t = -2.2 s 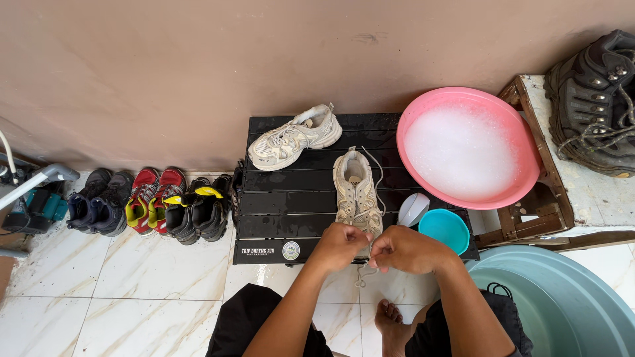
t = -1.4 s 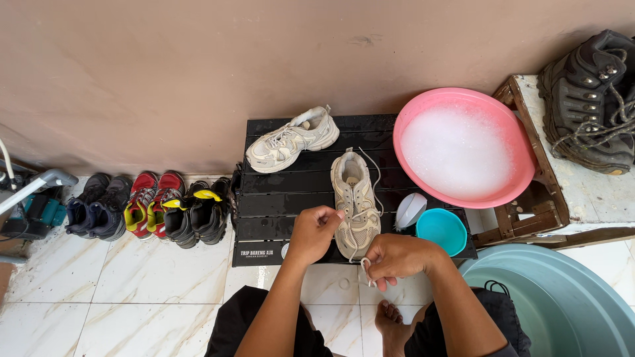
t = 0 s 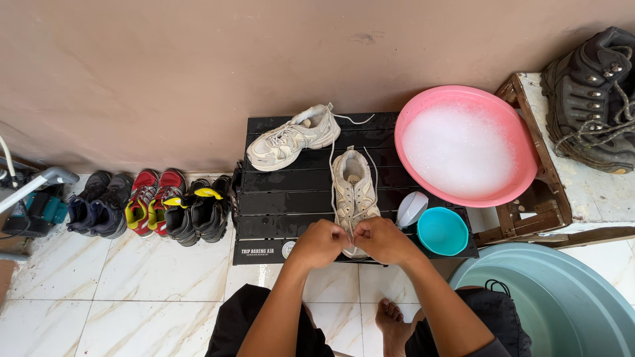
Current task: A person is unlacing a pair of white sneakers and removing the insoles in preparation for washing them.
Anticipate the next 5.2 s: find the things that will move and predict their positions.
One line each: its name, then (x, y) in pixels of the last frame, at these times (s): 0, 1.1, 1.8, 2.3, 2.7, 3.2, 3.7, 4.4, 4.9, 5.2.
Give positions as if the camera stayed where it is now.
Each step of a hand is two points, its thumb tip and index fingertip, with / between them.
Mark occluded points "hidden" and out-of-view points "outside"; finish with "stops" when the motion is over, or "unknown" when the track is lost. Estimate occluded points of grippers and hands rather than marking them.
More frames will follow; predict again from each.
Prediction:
white shoelace: (349, 230) (357, 259) (354, 220) (326, 218) (355, 220) (354, 210) (352, 229) (392, 198) (358, 216) (375, 184)
left hand: (347, 242)/(350, 246) (356, 246)/(363, 254) (367, 255)/(363, 276) (277, 190)/(278, 209) (327, 208)/(319, 179) (350, 217)/(351, 216) (328, 223)/(330, 217) (363, 245)/(370, 241) (354, 217)/(357, 202) (342, 210)/(339, 199)
right hand: (354, 239)/(355, 245) (371, 311)/(373, 310) (382, 232)/(364, 193) (369, 252)/(364, 255) (370, 237)/(360, 234) (379, 218)/(371, 200) (341, 252)/(340, 258) (393, 199)/(381, 202) (353, 228)/(348, 224) (365, 190)/(366, 195)

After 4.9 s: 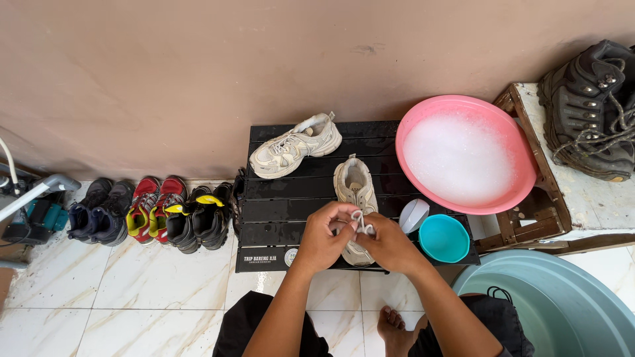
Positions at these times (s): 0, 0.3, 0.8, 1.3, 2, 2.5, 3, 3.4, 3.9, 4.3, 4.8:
white shoelace: (360, 223) (375, 191) (350, 140) (357, 127) stops
white insole: hidden hidden hidden hidden hidden hidden hidden (358, 172) (382, 169) (366, 218) (388, 141)
white sneaker: (355, 203) (355, 203) (333, 213) (333, 199) (346, 207) (350, 209) (347, 208) (345, 206) (339, 210) stops
left hand: (356, 224)/(359, 209) (343, 217)/(341, 206) (342, 220)/(343, 214) (320, 184)/(327, 180) (329, 205)/(328, 196) (327, 208)/(332, 195) (331, 208)/(333, 191) (342, 208)/(339, 189) (346, 196)/(336, 168) (341, 203)/(345, 189) (342, 194)/(343, 188)
right hand: (355, 234)/(350, 231) (366, 197)/(368, 202) (359, 148)/(361, 139) (351, 222)/(362, 195) (381, 194)/(376, 192) (380, 192)/(368, 187) (361, 185)/(370, 183) (376, 174)/(377, 175) (418, 161)/(418, 168) (377, 201)/(381, 182) (394, 136)/(406, 116)

